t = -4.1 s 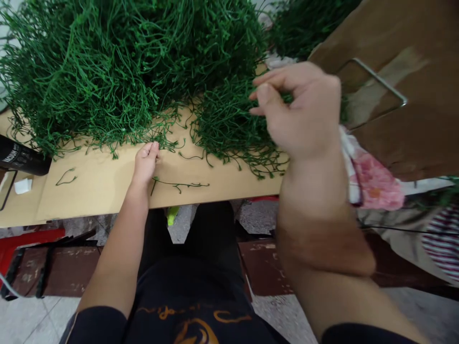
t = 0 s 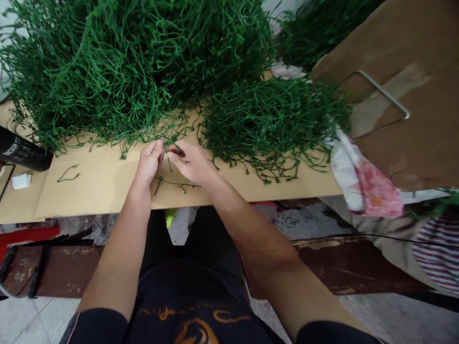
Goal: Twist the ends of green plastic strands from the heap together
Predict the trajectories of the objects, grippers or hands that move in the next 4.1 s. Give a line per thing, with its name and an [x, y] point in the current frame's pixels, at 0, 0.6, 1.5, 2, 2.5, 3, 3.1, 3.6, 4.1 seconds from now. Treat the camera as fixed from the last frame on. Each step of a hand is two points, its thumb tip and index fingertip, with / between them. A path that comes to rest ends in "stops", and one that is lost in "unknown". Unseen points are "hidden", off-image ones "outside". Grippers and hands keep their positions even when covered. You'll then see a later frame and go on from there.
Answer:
small bunch of green plastic strands: [164, 157] [164, 159] [155, 163] [99, 197] [82, 238] hidden hidden hidden hidden
single green plastic strand: [181, 185] [181, 185] [176, 176] [191, 186] [191, 186] [191, 186] [191, 186] [197, 164] hidden
left hand: [164, 134]/[159, 156] [165, 134]/[160, 154] [156, 133]/[153, 154] [87, 179]/[98, 199] [84, 217]/[86, 228] [91, 218]/[88, 219] [86, 221]/[84, 221] [99, 212]/[105, 209] [162, 152]/[167, 154]
right hand: [166, 152]/[173, 157] [167, 159]/[175, 165] [198, 164]/[199, 177] [213, 130]/[216, 122] [199, 167]/[196, 163] [213, 164]/[203, 159] [214, 161]/[204, 157] [210, 153]/[211, 154] [311, 53]/[309, 60]

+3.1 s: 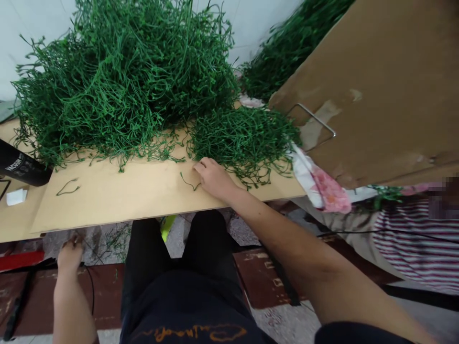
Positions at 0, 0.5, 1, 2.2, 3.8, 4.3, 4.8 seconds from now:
single green plastic strand: [189, 183] [191, 170] hidden hidden hidden hidden hidden
left hand: [81, 237]/[77, 238] [101, 221]/[104, 220] [158, 165]/[162, 167] [151, 160]/[152, 162] [152, 166]/[151, 171] [149, 161]/[148, 165] [159, 150]/[158, 144]
right hand: [203, 172]/[195, 169] [199, 165]/[200, 167] [263, 94]/[263, 98] [153, 159]/[156, 157] [166, 140]/[171, 135] [156, 163]/[156, 164] [153, 153]/[154, 151]

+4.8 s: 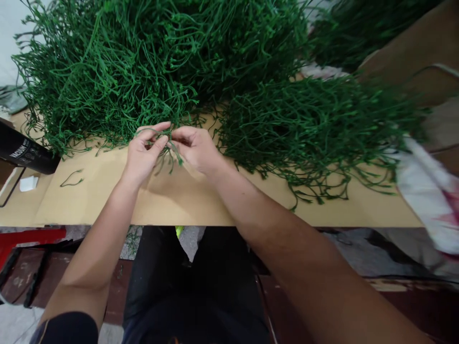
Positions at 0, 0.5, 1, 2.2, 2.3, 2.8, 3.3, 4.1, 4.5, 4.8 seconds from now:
small bunch of green plastic strands: [169, 151] [166, 160] [166, 162] [185, 154] [185, 153] [181, 153] [182, 156] [182, 157] [192, 158] [192, 154]
left hand: [172, 140]/[172, 131] [168, 152]/[174, 155] [172, 142]/[174, 142] [184, 155]/[182, 153] [183, 155]/[184, 154] [179, 156]/[181, 158] [183, 156]/[184, 159] [186, 155]/[188, 157] [191, 161]/[194, 165] [196, 163]/[197, 165]
right hand: [164, 143]/[166, 141] [162, 152]/[171, 154] [165, 159]/[171, 150] [183, 116]/[188, 135] [192, 114]/[195, 135] [243, 150]/[235, 181] [210, 142]/[219, 148] [202, 144]/[195, 154] [210, 163]/[205, 178] [214, 171]/[209, 185]

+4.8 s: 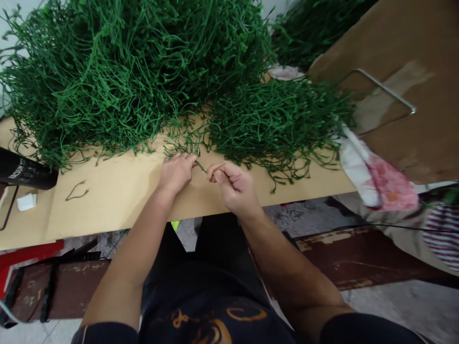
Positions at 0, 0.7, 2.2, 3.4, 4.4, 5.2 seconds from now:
small bunch of green plastic strands: [188, 155] [188, 150] [169, 159] [169, 160] [158, 157] [173, 156]
left hand: [193, 163]/[194, 164] [192, 161]/[189, 164] [167, 144]/[174, 145] [166, 144]/[174, 146] [148, 141]/[154, 149] [168, 147]/[178, 144]
right hand: [215, 171]/[211, 182] [215, 169]/[212, 180] [176, 160]/[178, 164] [225, 130]/[231, 122] [162, 207]/[160, 216] [163, 155]/[170, 160]

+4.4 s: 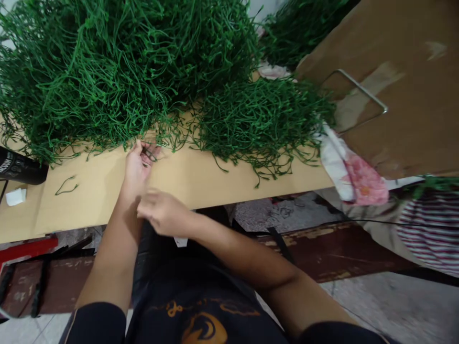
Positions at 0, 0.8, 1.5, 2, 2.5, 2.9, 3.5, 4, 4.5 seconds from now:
small bunch of green plastic strands: [148, 153] [162, 152] [168, 153] [169, 153] [153, 158] [156, 157] [156, 159] [156, 155] hidden
small tangle of green plastic strands: hidden hidden hidden hidden hidden hidden hidden [176, 129] [189, 145]
left hand: [139, 138]/[144, 145] [158, 144]/[168, 140] [169, 144]/[169, 145] [173, 145]/[170, 147] [153, 139]/[155, 144] [154, 141]/[161, 142] [157, 144]/[157, 148] [154, 145]/[157, 149] [186, 177]/[193, 171]
right hand: [150, 201]/[148, 210] [153, 151]/[160, 156] [166, 153]/[168, 159] [172, 155]/[175, 165] [159, 178]/[167, 186] [232, 115]/[246, 104] [159, 164]/[162, 170] [249, 112]/[255, 108] [187, 151]/[194, 161]

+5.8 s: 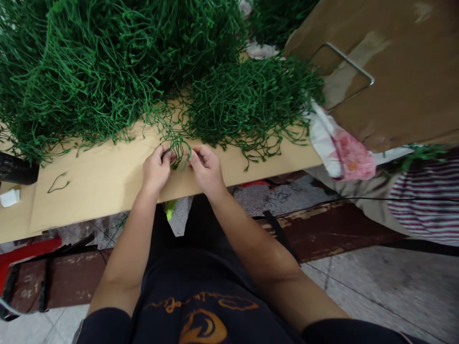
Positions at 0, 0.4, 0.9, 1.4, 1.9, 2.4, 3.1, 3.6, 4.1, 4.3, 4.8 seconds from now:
small tangle of green plastic strands: [178, 150] [180, 153] [174, 161] [171, 163] [165, 159] [167, 151] [166, 154] [169, 156] [169, 156] [170, 156] [158, 153]
right hand: [188, 152]/[188, 156] [180, 149]/[186, 156] [174, 157]/[182, 163] [179, 172]/[184, 177] [177, 161]/[183, 172] [181, 151]/[187, 152] [173, 152]/[181, 156] [178, 156]/[185, 153] [178, 158]/[183, 159] [181, 158]/[183, 161] [172, 176]/[180, 182]

